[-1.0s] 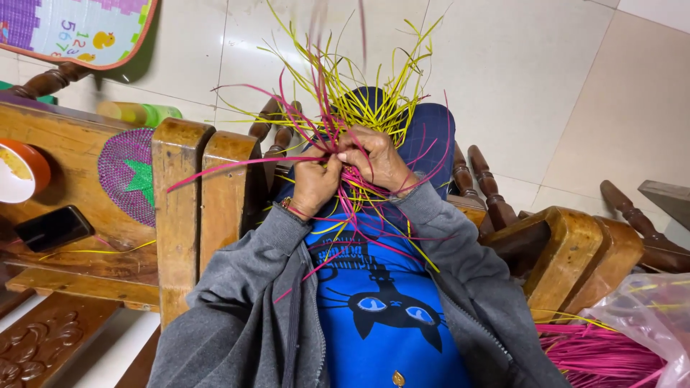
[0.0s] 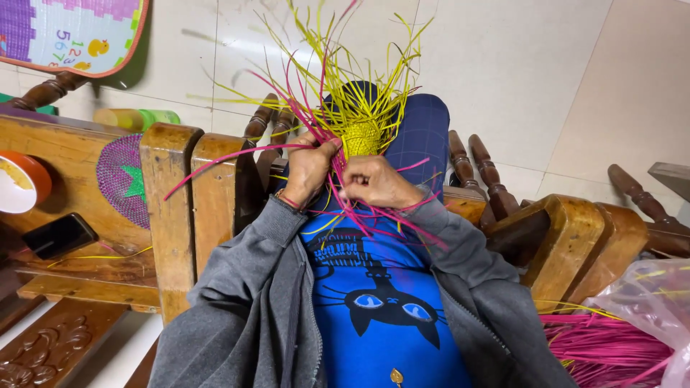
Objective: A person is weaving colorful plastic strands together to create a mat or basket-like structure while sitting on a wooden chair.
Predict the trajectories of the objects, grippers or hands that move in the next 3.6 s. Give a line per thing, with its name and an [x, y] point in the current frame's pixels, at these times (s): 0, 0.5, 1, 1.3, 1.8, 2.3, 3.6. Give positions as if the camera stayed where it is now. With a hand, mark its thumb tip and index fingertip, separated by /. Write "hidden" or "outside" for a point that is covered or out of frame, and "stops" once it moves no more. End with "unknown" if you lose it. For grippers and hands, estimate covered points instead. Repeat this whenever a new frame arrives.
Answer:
left hand: [339, 141]/[338, 141] [340, 137]/[342, 139] [345, 130]/[346, 129] [357, 129]/[345, 129] [338, 135]/[342, 139] [339, 130]/[345, 128] [339, 136]/[339, 142]
right hand: [340, 193]/[345, 189] [345, 142]/[339, 128] [334, 145]/[334, 145] [289, 198]/[285, 198] [341, 144]/[336, 135] [339, 132]/[340, 126] [352, 137]/[347, 135]

